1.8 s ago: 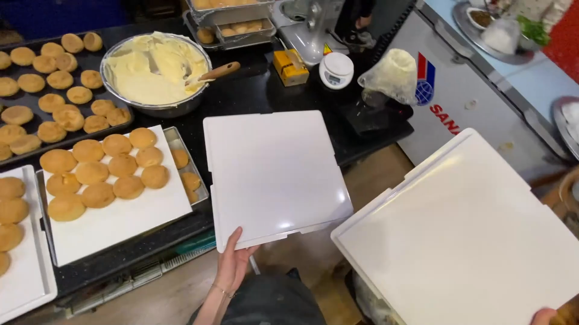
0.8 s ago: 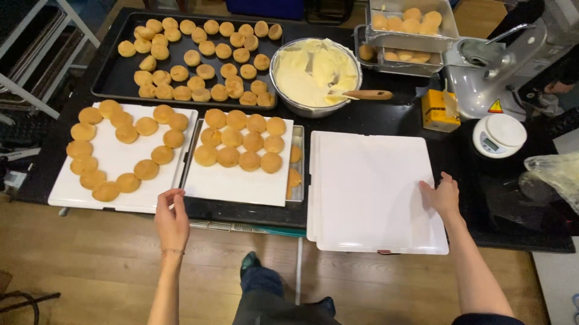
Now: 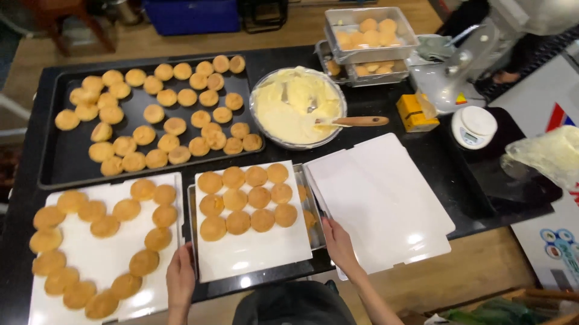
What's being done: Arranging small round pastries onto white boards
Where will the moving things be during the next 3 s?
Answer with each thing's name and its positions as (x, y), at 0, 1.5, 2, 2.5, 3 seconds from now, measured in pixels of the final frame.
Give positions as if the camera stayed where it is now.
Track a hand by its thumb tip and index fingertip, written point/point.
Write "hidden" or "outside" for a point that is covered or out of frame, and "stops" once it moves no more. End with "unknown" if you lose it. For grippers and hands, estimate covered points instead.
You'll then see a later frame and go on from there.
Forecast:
large black baking tray of pastries: (152, 117) (152, 117) (172, 124) (154, 97) (155, 86)
shallow metal pan of pastries: (309, 209) (202, 221) stops
left hand: (183, 246)/(191, 242) outside (52, 157)/(52, 159) (37, 120)/(35, 122) (25, 125)/(41, 131)
right hand: (324, 221)/(320, 218) (243, 150)/(252, 152) (269, 138)/(276, 159) (247, 107)/(251, 126) (318, 196)/(314, 201)

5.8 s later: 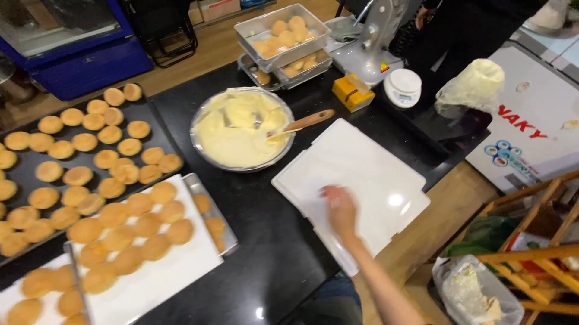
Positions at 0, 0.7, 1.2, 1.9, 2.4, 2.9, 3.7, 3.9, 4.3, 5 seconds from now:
smaller white square board: hidden (320, 217) (330, 194) (335, 133) stops
large white square board: (353, 191) (404, 179) (494, 125) (388, 181) (371, 161) stops
deep metal tin of pastries: (282, 34) (282, 34) (282, 34) (282, 34) (285, 34) (278, 28) (323, 263) (303, 251) (297, 239) (297, 239)
clear plastic wrap: (282, 32) (282, 32) (282, 32) (282, 32) (284, 31) (276, 26) (320, 263) (301, 250) (299, 234) (302, 241)
pale round pastry: hidden hidden hidden hidden hidden hidden (322, 251) (297, 241) (291, 234) (291, 234)
light golden round pastry: hidden hidden hidden hidden hidden hidden (341, 314) (333, 278) (336, 261) (336, 261)
right hand: (326, 194)/(324, 191) (455, 173)/(454, 169) (562, 156)/(563, 143) (433, 163)/(429, 166) (408, 160)/(413, 153) (415, 166)/(408, 165) (348, 203)/(344, 207) (300, 183)/(301, 186) (358, 222)/(352, 219) (375, 254)/(375, 257)

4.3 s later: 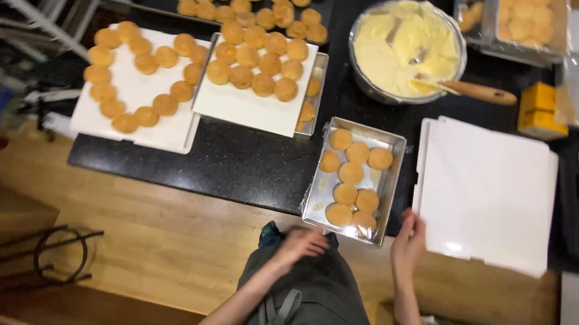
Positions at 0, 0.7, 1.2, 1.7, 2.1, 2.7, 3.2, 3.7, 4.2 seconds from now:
clear plastic wrap: (355, 181) (352, 187) (363, 142) stops
browned round pastry: (126, 123) (126, 123) (126, 123) (126, 123) (126, 123) (100, 115) (207, 94) stops
left hand: (320, 226)/(327, 241) (287, 212)/(289, 216) (326, 115)/(311, 122) (72, 133)/(66, 134) (54, 129)/(59, 127) (32, 135)/(34, 132) (50, 128)/(52, 123) (78, 124)/(82, 118) (211, 132)/(219, 129)
right hand: (412, 218)/(407, 212) (397, 252)/(394, 254) (423, 144)/(414, 150) (341, 143)/(334, 144) (116, 141)/(113, 108) (96, 127)/(99, 93) (199, 103)/(214, 71) (209, 115)/(227, 95) (378, 212)/(387, 206)

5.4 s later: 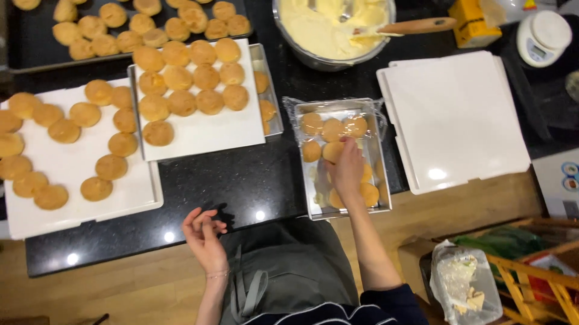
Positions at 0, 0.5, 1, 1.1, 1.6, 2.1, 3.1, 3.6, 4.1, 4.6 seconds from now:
pale round pastry: (333, 152) (265, 180) (76, 212) (66, 211) (76, 205) stops
left hand: (204, 218)/(200, 213) (87, 243)/(87, 237) (24, 247)/(36, 223) (34, 240)/(41, 217) (49, 231)/(53, 212) (38, 232)/(39, 216) outside (44, 129)/(45, 95) (113, 117)/(109, 85) (103, 131)/(81, 91)
right hand: (325, 163)/(341, 143) (254, 185)/(268, 170) (43, 216)/(92, 207) (44, 214)/(90, 207) (79, 217)/(87, 205) (91, 211)/(77, 193) (96, 216)/(94, 205) (143, 203)/(146, 195) (98, 107)/(80, 95) (138, 100)/(120, 78)

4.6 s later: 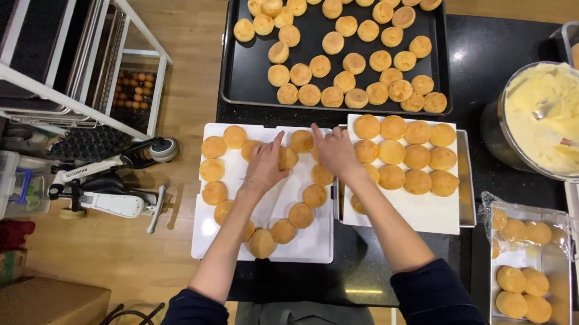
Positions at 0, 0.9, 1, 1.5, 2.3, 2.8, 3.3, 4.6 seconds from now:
golden round pastry: (235, 137) (235, 137) (236, 140) (222, 127) (557, 293) (567, 312) (518, 268) (396, 205)
left hand: (287, 172)/(282, 133) (161, 209)/(147, 198) (155, 225)/(141, 216) (129, 246)/(121, 239) (447, 280)/(450, 273) (509, 213)/(507, 213) (506, 273)/(495, 252) (393, 290)/(393, 282)
right hand: (325, 151)/(314, 127) (252, 143)/(250, 127) (238, 156)/(231, 129) (220, 140)/(218, 115) (540, 292)/(565, 283) (545, 314)/(568, 296) (500, 276)/(522, 250) (556, 293)/(541, 283)

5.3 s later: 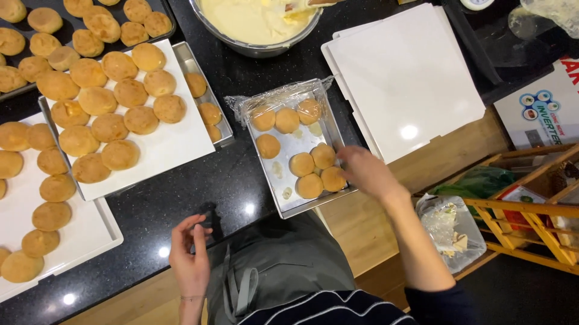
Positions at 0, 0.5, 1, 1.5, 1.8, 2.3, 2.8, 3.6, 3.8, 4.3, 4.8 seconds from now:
light golden round pastry: (334, 179) (333, 176) (283, 143) outside outside outside outside stops
left hand: (197, 227)/(198, 219) (186, 226)/(184, 217) (51, 274)/(48, 260) outside outside outside outside outside outside outside outside
right hand: (343, 174)/(338, 158) (324, 192)/(335, 159) (278, 151)/(276, 127) outside outside outside outside outside outside (6, 225)/(1, 224) (13, 243)/(8, 241)

